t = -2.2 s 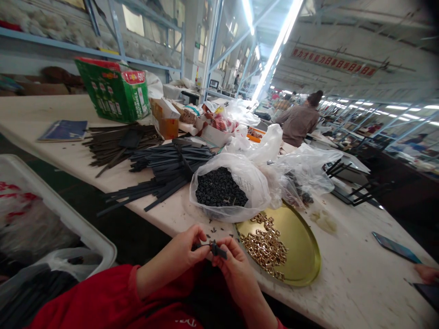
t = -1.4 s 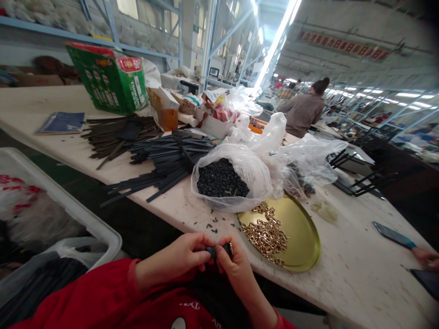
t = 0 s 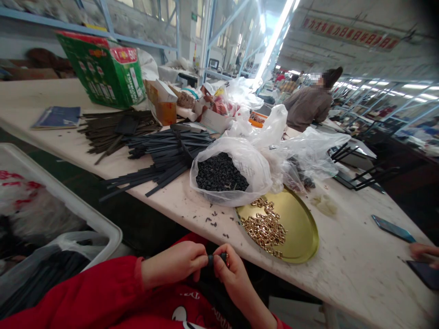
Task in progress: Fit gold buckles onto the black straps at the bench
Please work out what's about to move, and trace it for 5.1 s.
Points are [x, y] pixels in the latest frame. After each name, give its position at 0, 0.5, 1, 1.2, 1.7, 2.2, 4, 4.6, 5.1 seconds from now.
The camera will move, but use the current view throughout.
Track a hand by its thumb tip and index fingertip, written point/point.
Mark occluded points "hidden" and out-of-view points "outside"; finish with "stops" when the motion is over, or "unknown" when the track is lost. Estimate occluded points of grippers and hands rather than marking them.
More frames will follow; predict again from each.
black strap with gold buckle: [211, 260] [213, 258] [211, 257] [212, 257] [193, 209] [194, 205] stops
flat black strap: hidden hidden hidden hidden hidden hidden [190, 228] [189, 248] [192, 213]
left hand: [207, 261]/[208, 270] [211, 261]/[204, 278] [210, 260]/[202, 276] [211, 261]/[204, 276] [202, 209]/[198, 211] [174, 173]/[175, 173] unknown
right hand: [215, 256]/[215, 261] [218, 256]/[214, 259] [218, 256]/[213, 254] [221, 254]/[212, 252] [218, 218]/[218, 218] [216, 218]/[219, 210] [244, 241]/[241, 247] [232, 230]/[230, 226] [233, 187]/[230, 185]

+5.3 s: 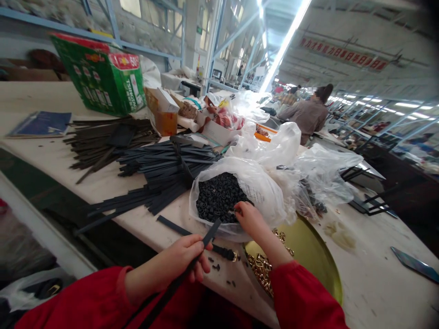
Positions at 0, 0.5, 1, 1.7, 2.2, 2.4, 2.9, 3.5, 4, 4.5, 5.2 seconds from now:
flat black strap: [180, 279] [183, 259] [181, 252] [175, 272] [182, 307] [189, 322] outside outside outside outside outside
small black keeper loop: hidden hidden hidden hidden [233, 246] [233, 269] [232, 289] [232, 297] hidden hidden [246, 298]
left hand: [208, 242]/[211, 251] [201, 239]/[203, 244] [195, 232]/[198, 239] [199, 241]/[200, 244] [213, 269]/[219, 264] [222, 281]/[227, 276] [235, 320]/[241, 295] [236, 322]/[243, 301] outside/[247, 301] outside/[241, 308] outside/[209, 327]
right hand: [240, 213]/[236, 210] [236, 185]/[235, 179] [227, 193]/[226, 188] [225, 202]/[221, 200] [238, 243]/[232, 238] [237, 268]/[230, 257] [231, 293]/[226, 277] [235, 295]/[226, 291] [227, 293]/[228, 292] [236, 294]/[229, 286] [244, 284]/[246, 290]

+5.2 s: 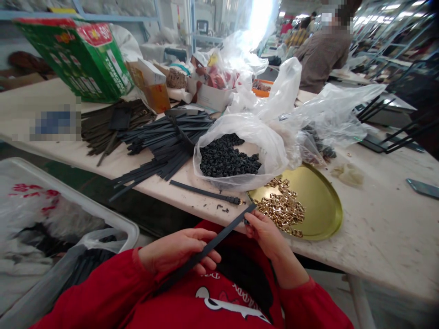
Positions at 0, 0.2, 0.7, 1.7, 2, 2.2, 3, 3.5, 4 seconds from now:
flat black strap: [203, 253] [203, 254] [201, 252] [207, 244] [205, 233] [203, 231] [205, 234] [202, 222] [212, 235]
small black keeper loop: [246, 222] [246, 222] [243, 225] [231, 227] [227, 227] [224, 228] [227, 229] [230, 222] [225, 231]
left hand: [213, 251]/[219, 241] [214, 251]/[218, 240] [216, 235]/[221, 248] [219, 232]/[224, 231] [223, 222]/[223, 225] [223, 223]/[221, 226] [223, 231]/[221, 236] [218, 213]/[214, 224] [216, 233]/[215, 245]
right hand: [244, 213]/[247, 218] [244, 213]/[247, 218] [242, 216]/[242, 220] [229, 222]/[229, 223] [228, 222]/[230, 224] [225, 228]/[227, 223] [226, 230]/[223, 228] [230, 220]/[231, 219] [226, 230]/[229, 228]

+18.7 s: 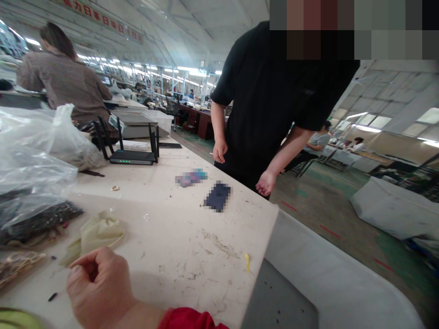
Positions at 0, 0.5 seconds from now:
right hand: [74, 273]/[69, 267] [82, 262]/[74, 284]

